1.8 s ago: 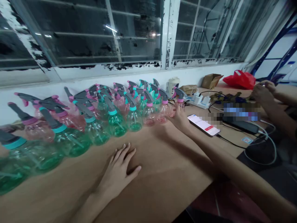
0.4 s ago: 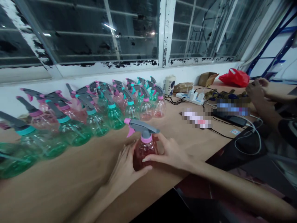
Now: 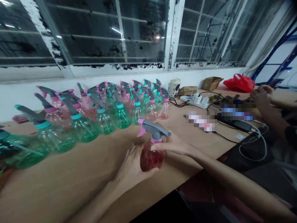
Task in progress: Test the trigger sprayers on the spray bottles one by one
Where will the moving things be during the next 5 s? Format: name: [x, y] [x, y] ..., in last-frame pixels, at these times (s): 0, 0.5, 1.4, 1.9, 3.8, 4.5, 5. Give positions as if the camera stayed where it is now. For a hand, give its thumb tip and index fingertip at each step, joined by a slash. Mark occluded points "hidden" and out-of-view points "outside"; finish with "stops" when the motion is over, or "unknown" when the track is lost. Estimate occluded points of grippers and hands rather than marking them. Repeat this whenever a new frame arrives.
pink spray bottle: [154, 151] [155, 153] [161, 150] [162, 144] [161, 148] [161, 149] [160, 150]
left hand: [154, 168]/[150, 144] [155, 172]/[153, 148] [156, 172]/[152, 150] [135, 150]/[132, 144] [135, 150]/[132, 142] stops
right hand: [151, 149]/[148, 131] [145, 142]/[143, 137] [149, 140]/[147, 128] [154, 128]/[160, 129] [150, 137]/[151, 133] unknown

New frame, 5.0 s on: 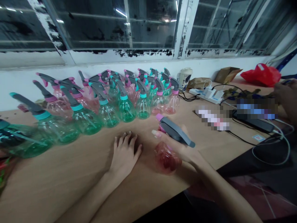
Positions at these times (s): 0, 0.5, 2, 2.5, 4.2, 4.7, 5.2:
pink spray bottle: [169, 152] [167, 150] [173, 147] [192, 111] [184, 99] stops
green spray bottle: [19, 139] [19, 139] [19, 139] [19, 139] outside outside hidden
left hand: [138, 145]/[136, 136] [138, 145]/[136, 137] [137, 144]/[135, 136] [137, 144]/[135, 135] [17, 147]/outside [30, 138]/outside [124, 166]/[106, 155]
right hand: [154, 136]/[163, 138] [153, 139]/[153, 126] [170, 159]/[170, 139] [193, 109]/[196, 106] [182, 155]/[188, 132] [193, 181]/[190, 160] [179, 178]/[176, 153]

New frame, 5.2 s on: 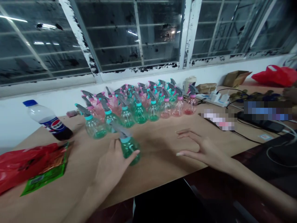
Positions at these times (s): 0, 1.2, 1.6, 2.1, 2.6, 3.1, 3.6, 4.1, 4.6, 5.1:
green spray bottle: [129, 147] [184, 122] [184, 121] [180, 121] [181, 120] [180, 117] [179, 119] [177, 120] [176, 117] [176, 121]
left hand: [142, 148]/[129, 142] [162, 142]/[160, 131] [162, 143]/[160, 136] stops
right hand: [179, 154]/[178, 139] [178, 122]/[175, 114] [180, 123]/[174, 117] [178, 121]/[174, 116] [177, 120]/[178, 123] [176, 124]/[173, 120] [177, 125]/[175, 123] [176, 125]/[178, 128] [176, 126]/[173, 118] [176, 123]/[177, 125]

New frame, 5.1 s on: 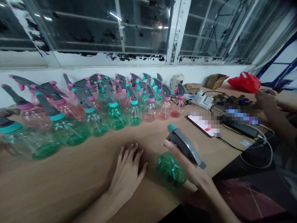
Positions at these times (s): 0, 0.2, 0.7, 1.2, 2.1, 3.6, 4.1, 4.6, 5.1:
green spray bottle: [173, 164] [173, 164] [173, 164] [173, 164] [168, 168] outside outside outside outside
green spray bottle: [29, 141] [29, 141] [29, 141] [29, 141] [29, 141] [24, 149] [4, 170] [140, 156] [167, 162]
left hand: [144, 162]/[143, 152] [144, 162]/[143, 152] [144, 162]/[143, 152] [144, 162]/[143, 152] [162, 190]/[155, 162] outside unknown
right hand: [166, 143]/[167, 145] [166, 146]/[163, 138] [165, 148]/[162, 139] [164, 146]/[164, 143] [157, 154]/[156, 144] outside/[30, 132] outside/[15, 148] [133, 156]/[148, 152] [164, 170]/[166, 149]

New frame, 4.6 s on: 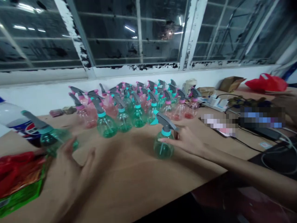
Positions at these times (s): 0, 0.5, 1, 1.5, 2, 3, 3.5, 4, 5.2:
green spray bottle: [165, 141] [190, 147] [198, 147] [201, 140] [201, 138] [201, 134] [194, 136] [193, 137] [190, 141]
left hand: [104, 149]/[87, 136] [186, 164]/[176, 138] [192, 167]/[179, 138] [171, 148]/[168, 132] [160, 142]/[158, 131] [159, 143]/[156, 129] [161, 146]/[156, 130] [163, 149]/[158, 135] [157, 156]/[153, 139]
right hand: [160, 140]/[169, 141] [185, 151]/[184, 140] [184, 136]/[179, 124] [188, 128]/[188, 124] [191, 126]/[188, 121] [197, 119]/[195, 118] [187, 123]/[185, 120] [186, 124]/[189, 126] [176, 132]/[176, 127]

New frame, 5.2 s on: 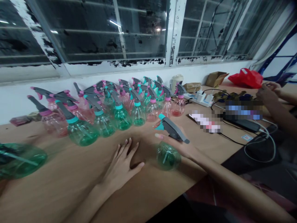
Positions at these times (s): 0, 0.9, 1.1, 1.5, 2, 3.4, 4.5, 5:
green spray bottle: [169, 150] [164, 154] [164, 154] [164, 154] [163, 154] [163, 156] [160, 161] [159, 160]
right hand: [157, 137]/[158, 131] [153, 143]/[150, 132] [152, 146]/[148, 132] [152, 146]/[146, 131] [151, 143]/[148, 132] [150, 143]/[148, 137] [146, 145]/[146, 146] [146, 149]/[141, 135]

